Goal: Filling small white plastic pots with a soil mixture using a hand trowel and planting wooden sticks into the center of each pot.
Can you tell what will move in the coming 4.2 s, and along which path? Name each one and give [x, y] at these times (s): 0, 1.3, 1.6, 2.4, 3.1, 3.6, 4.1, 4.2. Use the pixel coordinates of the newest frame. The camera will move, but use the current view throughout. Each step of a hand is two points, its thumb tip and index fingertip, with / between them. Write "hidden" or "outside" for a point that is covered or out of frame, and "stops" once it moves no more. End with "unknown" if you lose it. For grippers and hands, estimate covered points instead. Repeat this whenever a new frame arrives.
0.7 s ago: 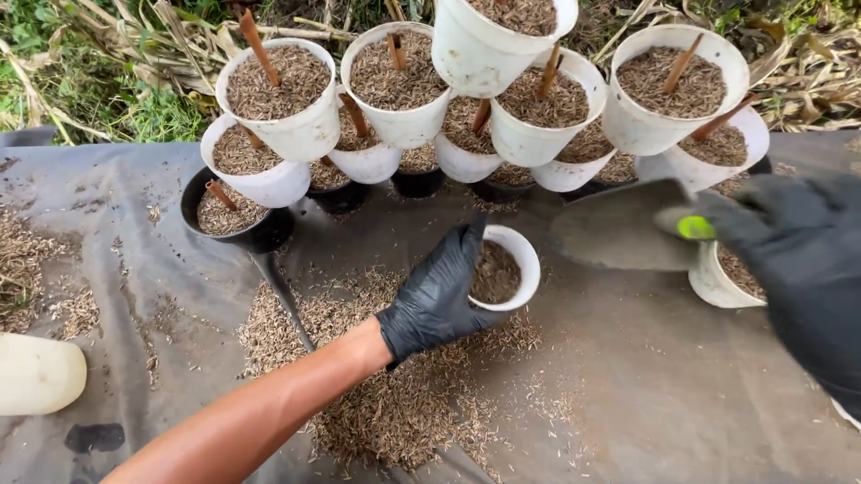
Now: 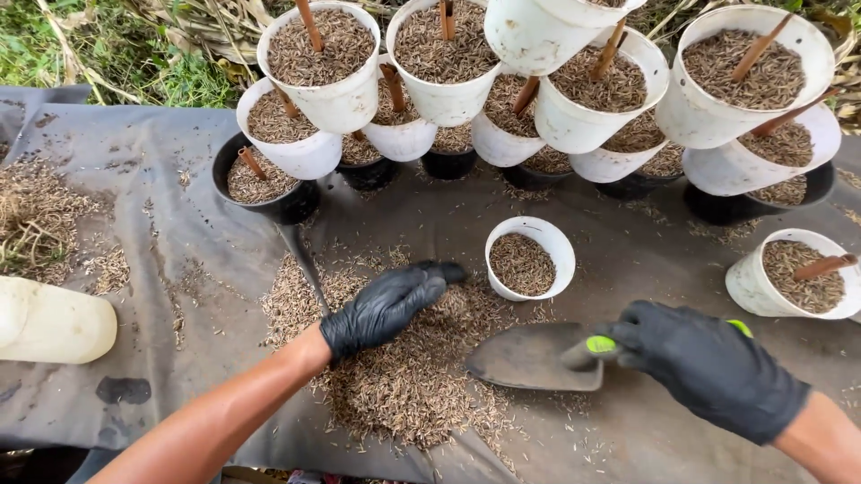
hand trowel with green and gray handle: [552, 356] [630, 242] [616, 244] [654, 269] [655, 270] [642, 246] [616, 246] [632, 242]
left hand: [440, 283]/[468, 274] [480, 274]/[476, 222] [489, 285]/[502, 227] [504, 266]/[489, 258] [493, 280]/[485, 282] [505, 284]/[498, 278] [492, 282]/[490, 276] [490, 279]/[487, 278]
right hand: [613, 362]/[589, 345] [726, 257]/[695, 220] [730, 238]/[676, 210] [743, 281]/[726, 244] [745, 291]/[730, 249] [731, 263]/[713, 231] [691, 212]/[651, 249] [718, 253]/[704, 213]

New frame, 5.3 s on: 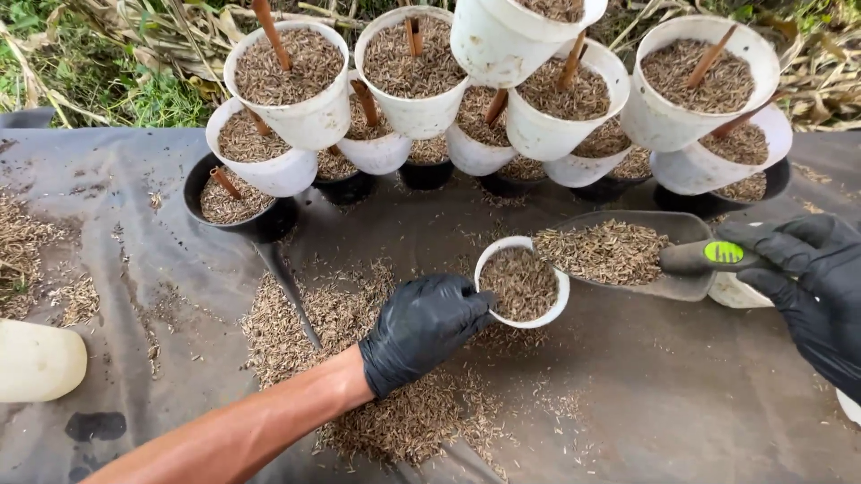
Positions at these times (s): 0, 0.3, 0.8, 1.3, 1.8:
hand trowel with green and gray handle: [643, 254] [616, 271] [655, 267] [573, 365] [437, 382]
left hand: [480, 303]/[490, 301] [488, 311]/[494, 303] [492, 300]/[490, 297] [478, 289]/[483, 259] [463, 286]/[468, 261]
right hand: [729, 265]/[716, 230] [681, 232]/[688, 290] [759, 280]/[741, 238] [660, 364]/[632, 328] [481, 370]/[462, 418]

